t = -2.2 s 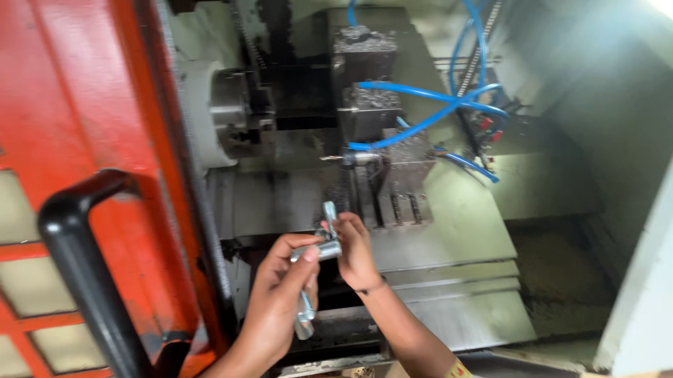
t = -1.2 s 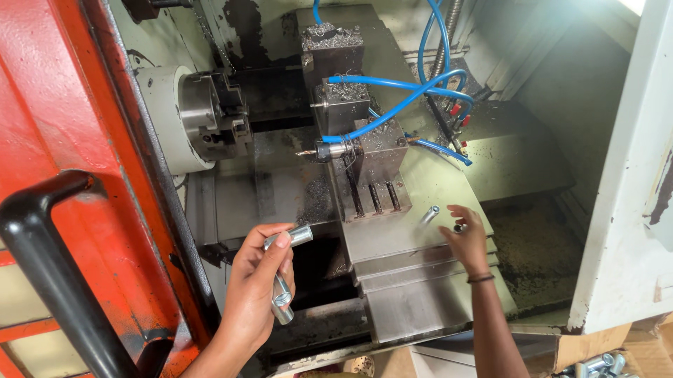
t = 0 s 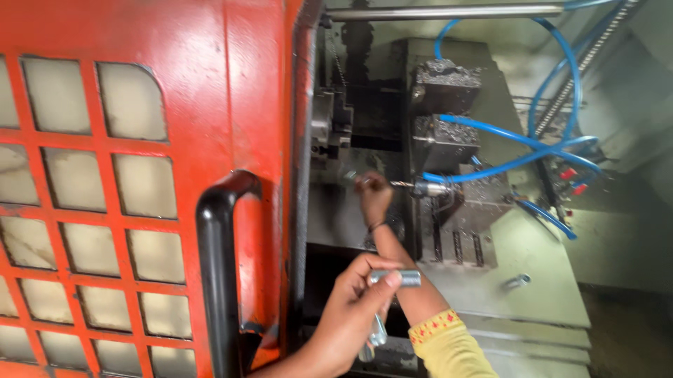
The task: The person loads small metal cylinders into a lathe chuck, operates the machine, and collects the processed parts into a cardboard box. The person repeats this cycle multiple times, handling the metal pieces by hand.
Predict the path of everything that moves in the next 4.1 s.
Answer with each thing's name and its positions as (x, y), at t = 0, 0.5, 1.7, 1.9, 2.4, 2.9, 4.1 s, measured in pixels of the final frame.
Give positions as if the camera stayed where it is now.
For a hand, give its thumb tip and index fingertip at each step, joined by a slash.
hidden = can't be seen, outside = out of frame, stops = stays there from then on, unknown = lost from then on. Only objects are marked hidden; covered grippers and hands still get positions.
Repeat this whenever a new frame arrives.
bunch of small metal cylinders: (383, 307) (393, 303) (393, 302) (395, 304) (403, 304) (408, 311) (401, 321)
small silver metal cylinder: (354, 177) (359, 137) (351, 136) (354, 136) (353, 138) (354, 140) (352, 125)
left hand: (393, 277)/(398, 274) (396, 297)/(399, 293) (398, 297)/(400, 289) (398, 298)/(400, 292) (406, 300)/(408, 296) (409, 307)/(412, 304) (414, 287)/(419, 297)
right hand: (358, 172)/(363, 166) (365, 138)/(371, 128) (363, 130)/(361, 144) (358, 133)/(358, 138) (355, 137)/(358, 141) (355, 141)/(358, 144) outside

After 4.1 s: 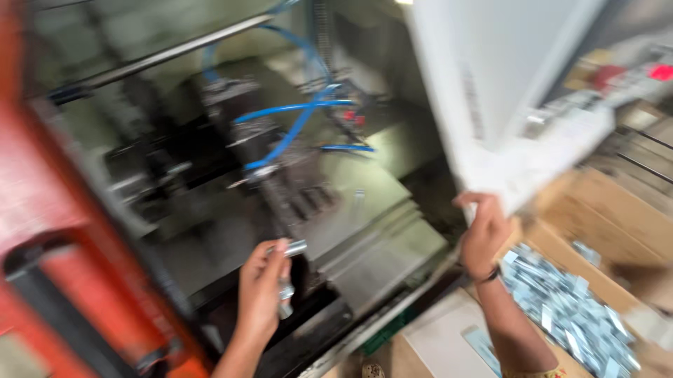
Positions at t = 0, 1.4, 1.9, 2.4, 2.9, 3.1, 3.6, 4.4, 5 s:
bunch of small metal cylinders: (288, 275) (395, 348) outside (307, 356) (304, 350) (290, 334) (263, 306) hidden hidden
small silver metal cylinder: hidden hidden (359, 328) (320, 321) (319, 309) (319, 292) (321, 269) (303, 253) (231, 234)
left hand: (280, 244)/(291, 251) (400, 330)/(393, 329) (313, 343)/(331, 341) (270, 331)/(292, 342) (278, 322)/(295, 330) (265, 310)/(284, 317) (251, 280)/(272, 280) (290, 275)/(289, 277) (247, 268)/(245, 261)
right hand: (480, 200)/(462, 201) (407, 347)/(397, 323) (364, 337)/(358, 324) (328, 318)/(321, 317) (326, 309)/(318, 305) (326, 296)/(322, 287) (334, 270)/(323, 264) (313, 256)/(303, 251) (230, 230)/(228, 232)

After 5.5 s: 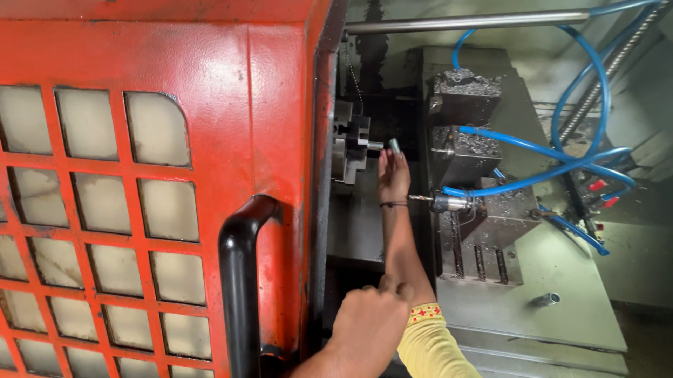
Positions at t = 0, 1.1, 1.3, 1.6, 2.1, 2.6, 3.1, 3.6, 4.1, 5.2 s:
bunch of small metal cylinders: hidden hidden hidden hidden hidden hidden hidden (432, 307) (454, 360) (480, 365)
small silver metal cylinder: (374, 145) hidden hidden hidden hidden hidden hidden hidden outside hidden
small silver metal cylinder: (394, 147) (375, 145) (372, 143) (376, 145) stops
left hand: (387, 314)/(393, 296) (396, 327)/(403, 302) (395, 327)/(403, 297) (398, 330)/(402, 304) (403, 326)/(408, 299) (413, 328)/(416, 301) (408, 318)/(413, 304) (430, 320)/(431, 294) (457, 376)/(466, 345) outside/(474, 355)
right hand: (400, 145)/(396, 139) (380, 141)/(381, 130) (382, 134)/(380, 129) (380, 144)/(385, 133) (377, 141)/(378, 140) (376, 145)/(377, 136) (382, 216)/(381, 207) outside outside (471, 375)/(474, 337)

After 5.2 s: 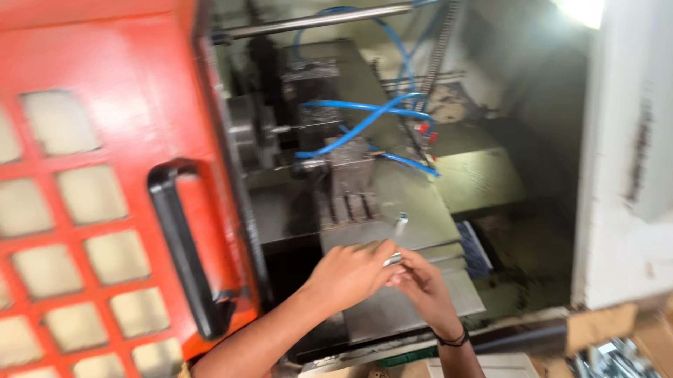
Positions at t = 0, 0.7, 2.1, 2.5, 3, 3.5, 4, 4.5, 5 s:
bunch of small metal cylinders: (391, 259) hidden hidden (386, 242) hidden hidden hidden hidden hidden
small silver metal cylinder: (281, 129) (281, 129) (281, 129) (281, 129) (281, 129) (281, 129) (293, 144) stops
small silver metal cylinder: hidden (400, 259) (413, 261) (426, 255) (312, 220) (299, 133) (295, 130) (287, 136) (286, 136)
left hand: (398, 270)/(386, 254) (399, 272)/(395, 248) (372, 267)/(389, 247) (400, 258)/(402, 226) (407, 237)/(425, 221) (373, 230)/(368, 210) (381, 233)/(378, 214) stops
right hand: (395, 279)/(390, 250) (406, 268)/(400, 249) (424, 269)/(415, 255) (439, 262)/(429, 251) (319, 215)/(319, 212) (307, 130)/(299, 129) (301, 132)/(303, 127) (291, 133)/(293, 124) (290, 132)/(289, 121)

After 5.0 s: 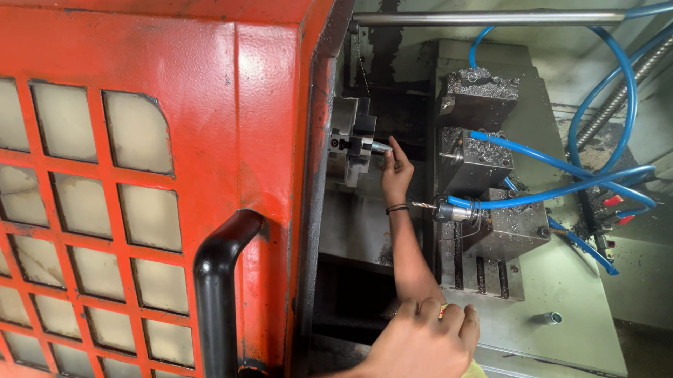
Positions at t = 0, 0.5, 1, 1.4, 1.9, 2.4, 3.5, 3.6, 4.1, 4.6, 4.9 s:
small silver metal cylinder: (381, 148) (378, 147) (380, 148) (381, 147) (380, 147) (379, 147) (393, 150) (385, 160) (407, 255) (582, 335) (555, 320)
left hand: (456, 338)/(460, 308) (458, 345)/(461, 311) (459, 346)/(462, 315) (461, 355)/(465, 321) (463, 354)/(467, 322) (467, 355)/(468, 323) (459, 350)/(463, 319) (455, 355)/(460, 324) (426, 336)/(439, 322) (459, 341)/(463, 315) (457, 341)/(459, 317)
right hand: (387, 146)/(390, 132) (388, 144)/(384, 140) (386, 145)/(386, 138) (385, 144)/(384, 137) (385, 143)/(383, 135) (384, 146)/(382, 139) (407, 147)/(402, 142) (398, 157)/(397, 153) (418, 271)/(415, 256) (569, 334)/(579, 331) (554, 328)/(555, 324)

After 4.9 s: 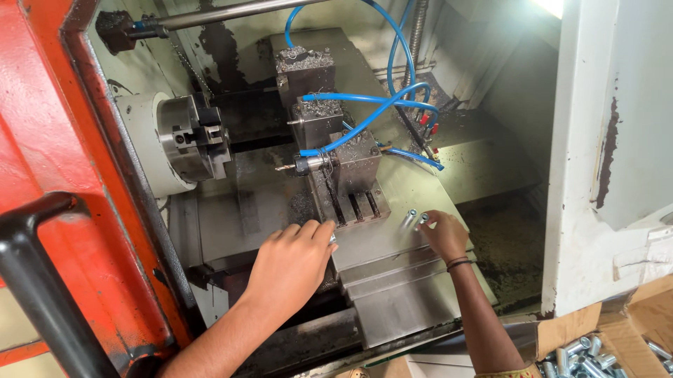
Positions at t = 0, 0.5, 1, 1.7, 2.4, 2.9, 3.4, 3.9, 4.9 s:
bunch of small metal cylinders: (332, 238) (336, 252) (336, 253) (337, 253) (326, 231) (311, 212) (322, 236) (323, 240) (344, 249)
small silver metal cylinder: hidden (383, 246) (353, 250) (369, 252) (340, 250) (296, 214) (243, 140) (237, 137) (235, 141)
left hand: (331, 249)/(325, 230) (336, 262)/(330, 248) (341, 263)/(330, 252) (341, 266)/(343, 247) (340, 233)/(352, 225) (326, 252)/(338, 207) (329, 257)/(329, 234) (332, 258)/(330, 242) (352, 258)/(344, 259)
right hand: (422, 225)/(423, 222) (416, 237)/(394, 214) (369, 258)/(359, 221) (356, 265)/(371, 252) (349, 247)/(355, 221) (318, 230)/(306, 223) (244, 138)/(247, 129) (240, 135)/(240, 123) (239, 139)/(235, 134)

